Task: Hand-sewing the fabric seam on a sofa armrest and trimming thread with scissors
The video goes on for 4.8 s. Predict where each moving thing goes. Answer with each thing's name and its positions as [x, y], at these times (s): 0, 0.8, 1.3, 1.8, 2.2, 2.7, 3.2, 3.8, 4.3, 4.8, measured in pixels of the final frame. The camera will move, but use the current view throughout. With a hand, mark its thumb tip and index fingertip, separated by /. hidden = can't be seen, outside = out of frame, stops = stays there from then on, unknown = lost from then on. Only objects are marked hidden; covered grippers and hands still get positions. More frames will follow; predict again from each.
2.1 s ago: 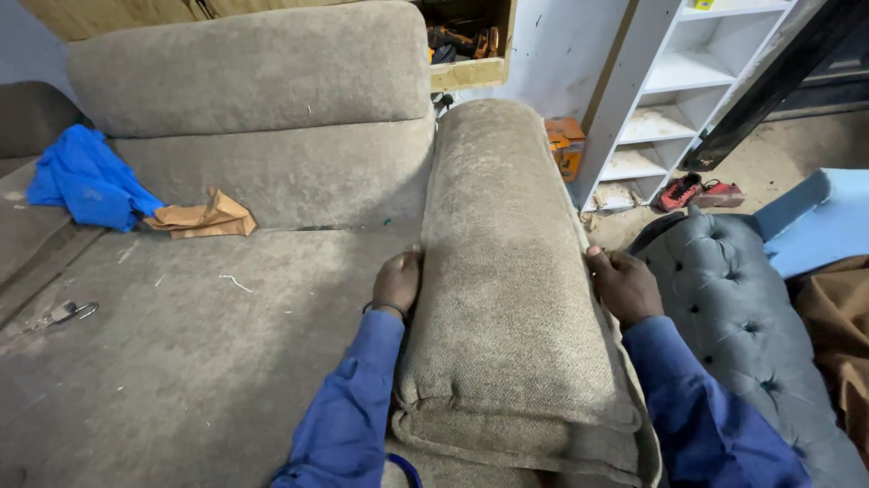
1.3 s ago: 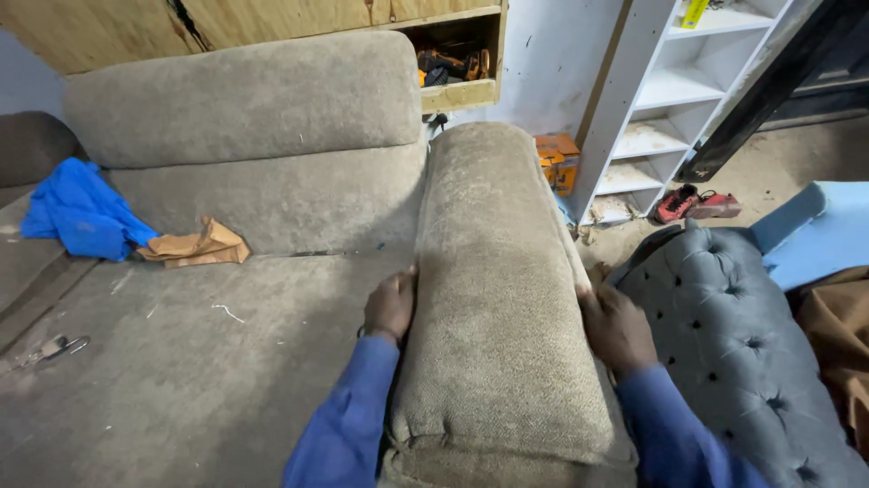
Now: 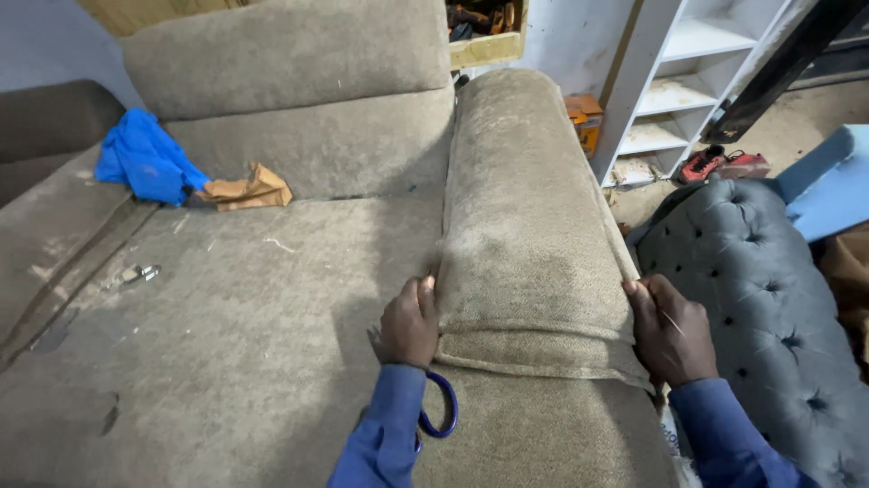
grey-beige armrest cushion: [523, 224] [536, 221] [526, 223] [528, 224] [541, 230] [559, 216] [566, 227] [559, 228] [499, 256] [499, 256]
curved upholstery needle: [672, 323] [584, 346] [533, 360] [603, 367] [637, 374] [621, 381] [636, 377] [656, 382] hidden hidden
left hand: [426, 284]/[425, 295] [468, 334]/[495, 313] [461, 330]/[478, 321] [443, 330]/[451, 323] [438, 339]/[447, 325] [529, 341]/[532, 312] [576, 337]/[581, 329] [514, 345]/[495, 320] [474, 395]/[471, 388] [479, 399]/[468, 377]
right hand: [630, 288]/[632, 305] [529, 340]/[517, 313] [530, 346]/[523, 322] [590, 332]/[589, 321] [626, 340]/[628, 329] [619, 343]/[618, 335] [635, 363]/[625, 333] [642, 327]/[613, 341] unknown

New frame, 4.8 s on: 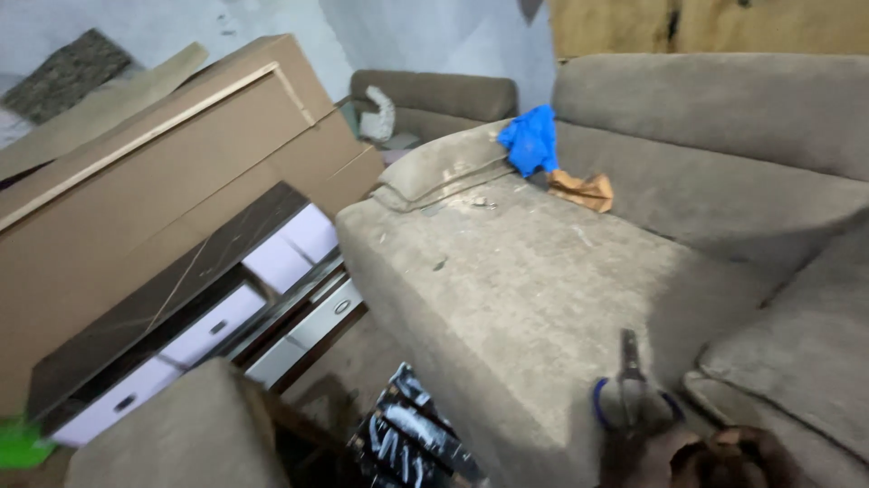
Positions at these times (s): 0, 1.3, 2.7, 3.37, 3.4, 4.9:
grey-beige armrest cushion: [808, 352] [808, 352] outside outside outside outside
curved upholstery needle: hidden [759, 458] hidden outside outside hidden
left hand: [701, 446]/[701, 425] [684, 434]/[681, 437] [697, 382]/[706, 374] [835, 434]/[853, 421] [842, 437]/[860, 428] outside
right hand: [847, 439]/[799, 434] [787, 466]/[776, 469] [798, 445]/[773, 393] outside outside outside

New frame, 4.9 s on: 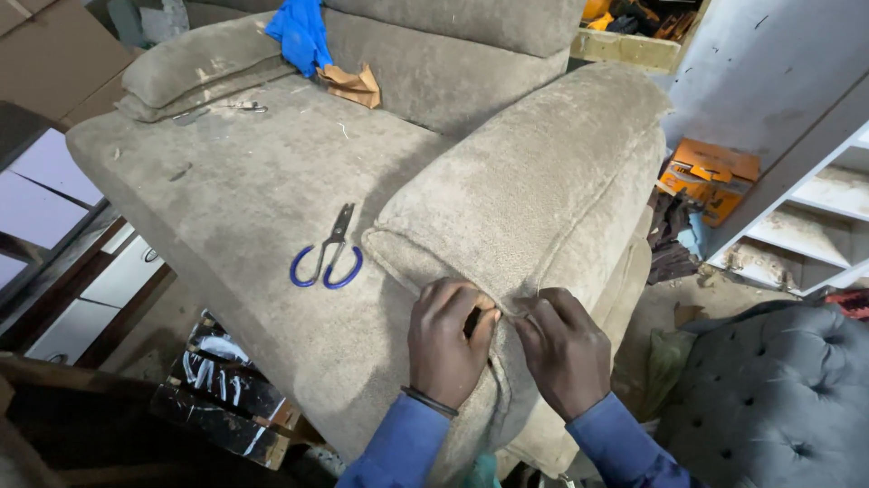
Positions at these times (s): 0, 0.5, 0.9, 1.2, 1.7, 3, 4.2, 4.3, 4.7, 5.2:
grey-beige armrest cushion: [530, 190] [521, 188] [520, 178] [525, 173] [521, 168] [533, 171] [527, 166] [528, 163] [523, 155] [533, 157]
left hand: [492, 306]/[486, 312] [499, 301]/[503, 304] [489, 305]/[499, 302] [490, 306]/[494, 302] [486, 302]/[492, 297] [575, 179]/[547, 139] [571, 182]/[545, 142] [572, 181]/[544, 142] [565, 187]/[546, 134] [569, 212]/[554, 151]
right hand: [518, 314]/[525, 313] [518, 322]/[513, 320] [559, 273]/[571, 265] [549, 249]/[546, 277] [582, 248]/[576, 256] [602, 177]/[599, 206] [629, 151]/[635, 174] [620, 157]/[624, 187] [576, 223]/[564, 235] [511, 299]/[527, 332]

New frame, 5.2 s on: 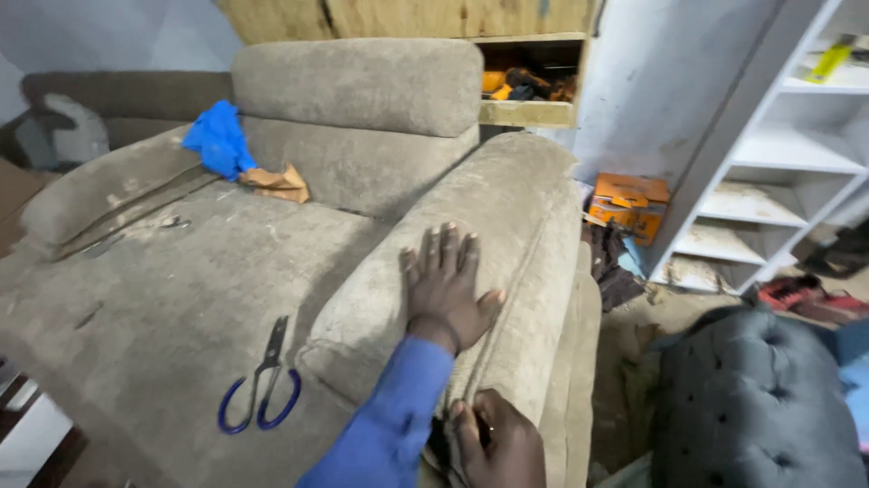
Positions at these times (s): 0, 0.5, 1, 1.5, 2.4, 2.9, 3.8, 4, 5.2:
curved upholstery needle: hidden [535, 385] [506, 416] hidden hidden hidden [330, 458] [345, 482] hidden
left hand: [500, 292]/[474, 236] [457, 397]/[448, 385] [466, 414]/[472, 410] [461, 429]/[456, 436] [383, 463]/[329, 438] [353, 481]/[304, 449] outside/[287, 487] outside [348, 479]/outside
right hand: [460, 400]/[483, 434] [515, 369]/[518, 364] [485, 403]/[480, 390] [528, 380]/[511, 358] [390, 354]/[380, 358] [328, 427]/[340, 410] [340, 425]/[345, 439] [356, 462]/[356, 468] [354, 416]/[361, 408]

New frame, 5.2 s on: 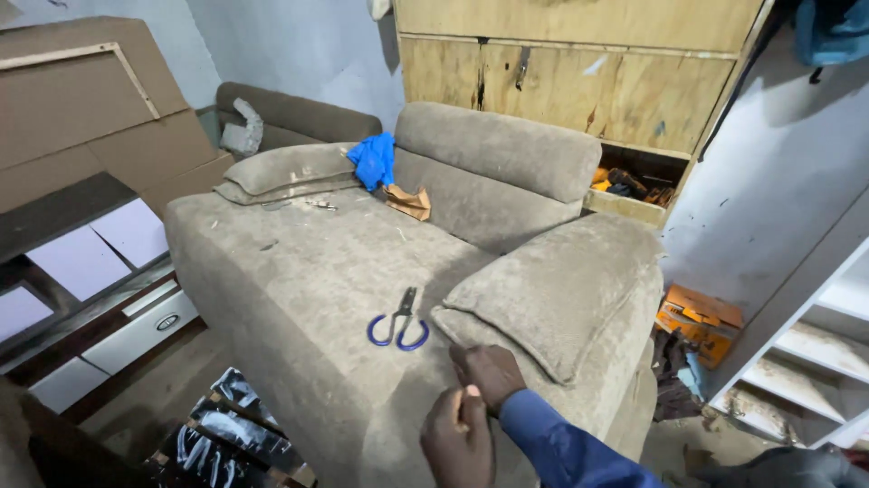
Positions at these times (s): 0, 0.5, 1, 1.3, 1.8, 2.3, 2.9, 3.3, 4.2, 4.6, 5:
grey-beige armrest cushion: [557, 291] [562, 287] [567, 283] [563, 288] [558, 302] [550, 306] [565, 297] [581, 276] [569, 287] [586, 265] [580, 276]
right hand: [457, 373]/[463, 369] [569, 333]/[568, 361] [574, 323]/[552, 294] [529, 278]/[516, 252] [567, 240]/[563, 230] [604, 213]/[616, 222] [557, 262]/[561, 233] [542, 310]/[565, 264] [621, 264]/[620, 244] [545, 322]/[552, 272] [597, 166]/[595, 148]

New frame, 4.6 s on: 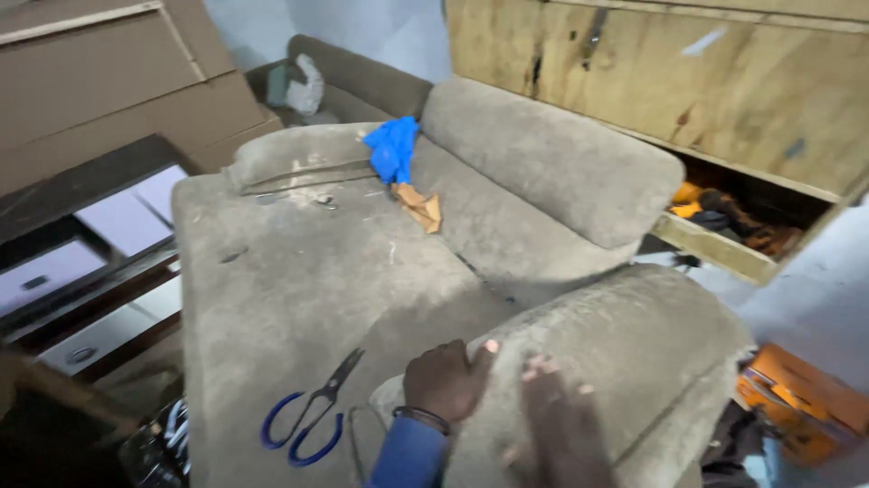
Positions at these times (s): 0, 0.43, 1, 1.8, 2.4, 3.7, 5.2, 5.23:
grey-beige armrest cushion: [591, 373] [575, 396] [551, 378] [535, 408] [543, 374] outside stops
small teal thread piece: hidden hidden hidden [445, 264] [445, 264] [366, 352] outside outside
left hand: [498, 347]/[473, 367] [527, 373]/[499, 334] [564, 388]/[502, 335] [556, 413]/[487, 352] [519, 387]/[481, 344] [366, 354]/[362, 353] outside outside
right hand: [505, 448]/[530, 381] [617, 255]/[627, 216] [539, 344]/[541, 309] [525, 313]/[530, 282] [502, 333]/[511, 330] [381, 355]/[369, 351] outside outside

